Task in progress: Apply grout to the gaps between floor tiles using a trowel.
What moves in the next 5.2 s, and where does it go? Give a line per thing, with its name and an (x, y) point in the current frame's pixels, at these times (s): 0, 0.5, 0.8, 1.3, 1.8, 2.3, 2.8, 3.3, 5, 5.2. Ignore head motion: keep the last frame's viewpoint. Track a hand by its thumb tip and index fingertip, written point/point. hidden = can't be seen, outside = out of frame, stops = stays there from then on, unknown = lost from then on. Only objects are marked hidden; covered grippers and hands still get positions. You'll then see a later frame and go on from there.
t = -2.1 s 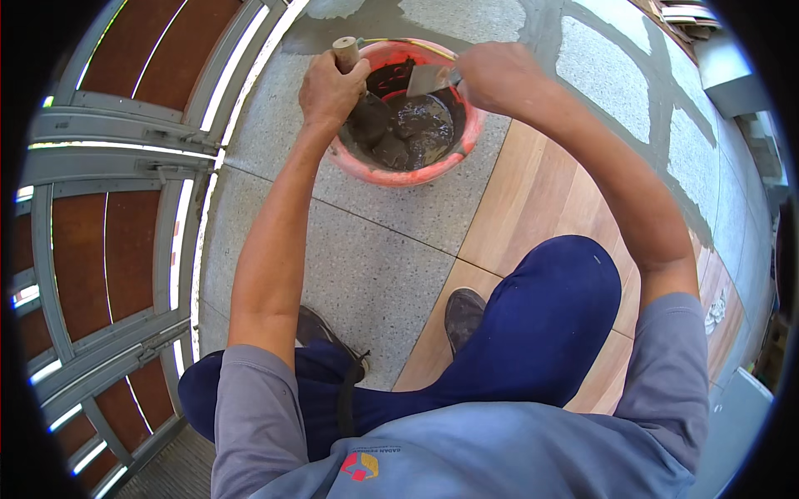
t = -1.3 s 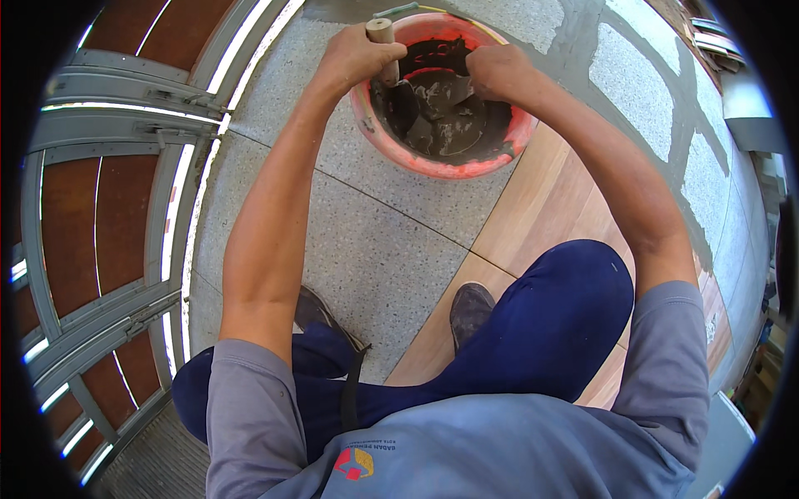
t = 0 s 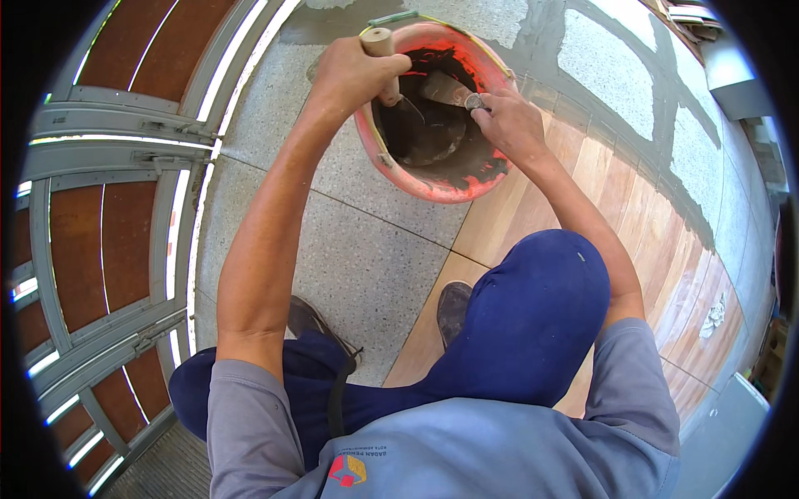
orange plastic grout bucket: (437, 112) (405, 102) (370, 103) (383, 100) (383, 101) (387, 103) (391, 104) (390, 107) stops
wooden-handled trowel: (395, 97) (350, 91) (314, 91) (327, 85) (330, 85) (336, 80) (343, 78) (345, 80) (356, 82) (354, 81)
putty knife with black and orange handle: (462, 97) (483, 85) (528, 88) (542, 114) (538, 118) (531, 130) (533, 129) (525, 148) (509, 168) (513, 165)
left hand: (402, 64)/(384, 67) (343, 56)/(338, 65) (308, 53)/(303, 63) (334, 50)/(319, 56) (334, 49)/(319, 52) (336, 46)/(331, 60) (342, 42)/(342, 49) (347, 37)/(347, 53) (363, 31)/(361, 45) (360, 33)/(358, 47)
right hand: (483, 108)/(488, 110) (509, 106)/(512, 102) (546, 105)/(545, 91) (559, 124)/(559, 122) (556, 126)/(558, 125) (551, 137)/(553, 139) (553, 136)/(554, 139) (545, 153)/(551, 157) (521, 168)/(535, 173) (521, 168)/(534, 172)

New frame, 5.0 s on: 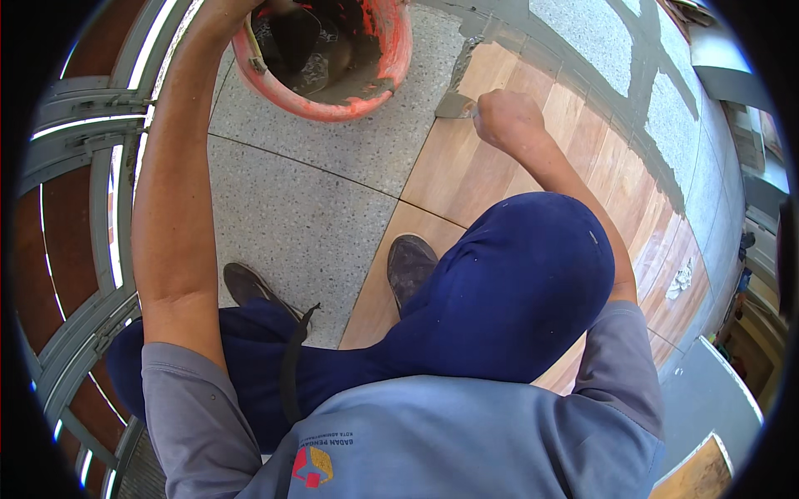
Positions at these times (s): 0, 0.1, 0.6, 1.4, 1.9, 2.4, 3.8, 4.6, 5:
orange plastic grout bucket: (322, 37) (320, 37) (316, 47) (318, 53) (315, 47) (299, 29) (288, 28) (282, 22) (284, 21)
wooden-handled trowel: (285, 14) (282, 13) (278, 34) (281, 42) (277, 33) (263, 0) (248, 2) outside outside
putty knife with black and orange handle: (467, 109) (472, 105) (477, 129) (463, 136) (474, 108) (504, 47) (477, 52) (457, 76) (435, 103)
right hand: (482, 108)/(497, 115) (482, 108)/(496, 114) (495, 131)/(494, 143) (482, 155)/(471, 133) (488, 129)/(482, 110) (510, 54)/(509, 63) (454, 65)/(459, 71) (436, 86)/(449, 92) (420, 111)/(435, 115)

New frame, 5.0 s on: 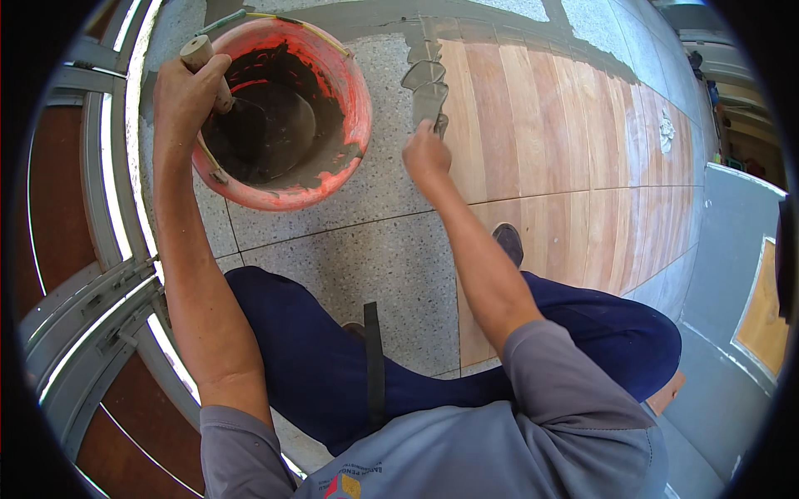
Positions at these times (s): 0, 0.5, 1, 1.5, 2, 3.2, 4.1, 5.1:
orange plastic grout bucket: (277, 114) (280, 115) (286, 110) (286, 110) (286, 111) (296, 108) (291, 113) (293, 103)
wooden-handled trowel: (223, 104) (226, 102) (233, 92) (233, 89) (243, 72) (259, 68) stops
putty knife with black and orange handle: (427, 117) (438, 124) (440, 152) (451, 180) (473, 191) (452, 73) (457, 171) (450, 44)
left hand: (223, 57)/(218, 73) (227, 55)/(221, 67) (239, 44)/(228, 58) (241, 38)/(245, 38) (258, 25)/(264, 16) (278, 17)/outside (276, 11)/(264, 20) (274, 18)/(272, 29)
right hand: (421, 130)/(432, 127) (426, 147)/(438, 140) (424, 175)/(438, 163) (457, 194)/(458, 170) (486, 208)/(476, 186) (458, 85)/(464, 92) (440, 198)/(456, 184) (452, 54)/(455, 59)

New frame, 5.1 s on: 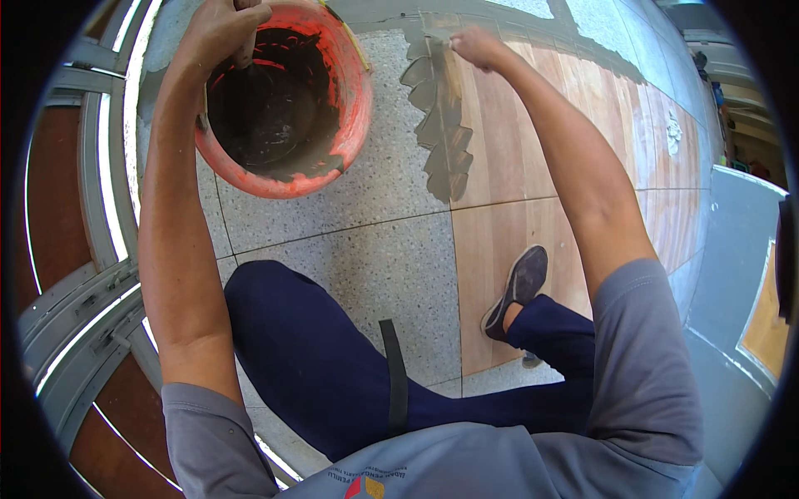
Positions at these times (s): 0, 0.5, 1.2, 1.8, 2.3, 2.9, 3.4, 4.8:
putty knife with black and orange handle: (452, 40) (460, 99) (426, 42) (454, 132) (464, 163) (432, 109) (468, 132) (446, 32)
left hand: (262, 12)/(259, 23) (262, 10)/(262, 18) (264, 7)/(255, 11) (267, 2)/(259, 17) outside/(274, 7) outside/(266, 14) outside/(264, 11) (271, 4)/(251, 17)
right hand: (454, 51)/(457, 55) (473, 116)/(466, 98) (434, 55)/(449, 59) (477, 156)/(464, 134) (483, 178)/(468, 156) (438, 120)/(442, 118) (480, 154)/(471, 134) (447, 35)/(453, 40)

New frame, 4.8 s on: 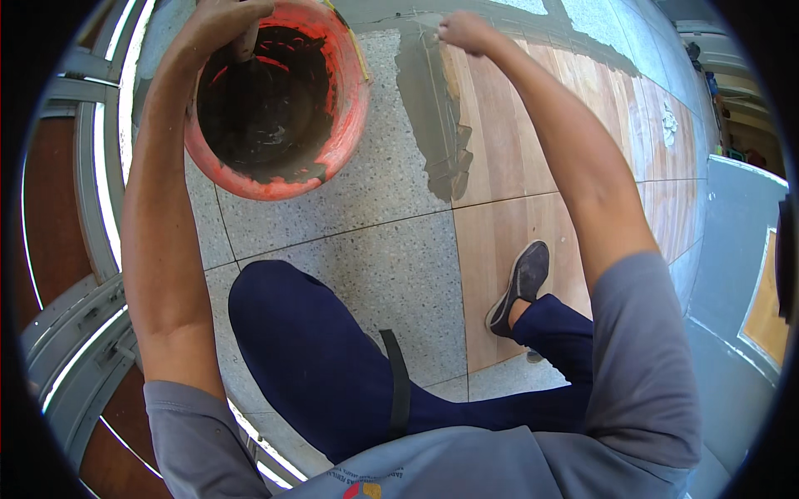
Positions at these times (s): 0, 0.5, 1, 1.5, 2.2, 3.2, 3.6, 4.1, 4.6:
orange plastic grout bucket: (276, 99) (277, 109) (282, 110) (286, 111) (289, 119) (268, 119) (266, 113) (269, 109) (274, 109)
wooden-handled trowel: (243, 55) (245, 53) hidden hidden hidden (222, 74) (222, 72) (220, 79) (233, 73)
putty knife with black and orange handle: (442, 30) (458, 201) (450, 235) (438, 252) (471, 215) (475, 225) (470, 206) (453, 116) (433, 60)
left hand: (266, 6)/(247, 19) outside/(269, 14) unknown
right hand: (442, 33)/(448, 38) (451, 229)/(460, 209) (442, 252)/(455, 236) (436, 263)/(442, 251) (490, 226)/(479, 208) (491, 247)/(480, 224) (486, 231)/(477, 207) (473, 138)/(466, 125) (439, 73)/(442, 77)

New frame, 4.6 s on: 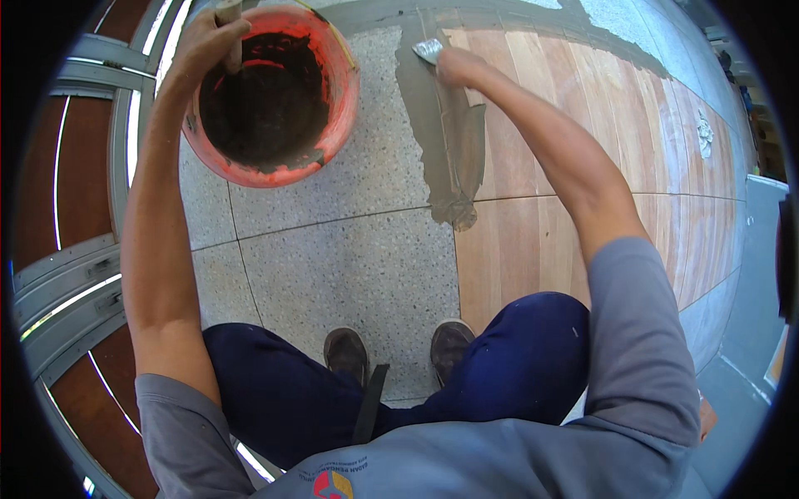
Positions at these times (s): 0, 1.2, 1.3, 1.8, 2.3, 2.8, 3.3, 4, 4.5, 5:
wooden-handled trowel: (232, 66) (237, 65) (238, 66) (233, 69) hidden hidden hidden (225, 72) (221, 77) (219, 78)
putty knife with black and orange handle: (437, 55) (423, 7) (419, 6) (456, 173) (482, 208) (488, 214) (489, 213) (467, 175) (417, 152) (357, 130)
right hand: (442, 67)/(448, 73) (437, 20)/(449, 22) (434, 14)/(447, 14) (473, 195)/(469, 182) (505, 218)/(491, 202) (507, 234)/(496, 212) (507, 237)/(500, 215) (485, 193)/(475, 180) (305, 113)/(307, 106) (264, 134)/(265, 134)

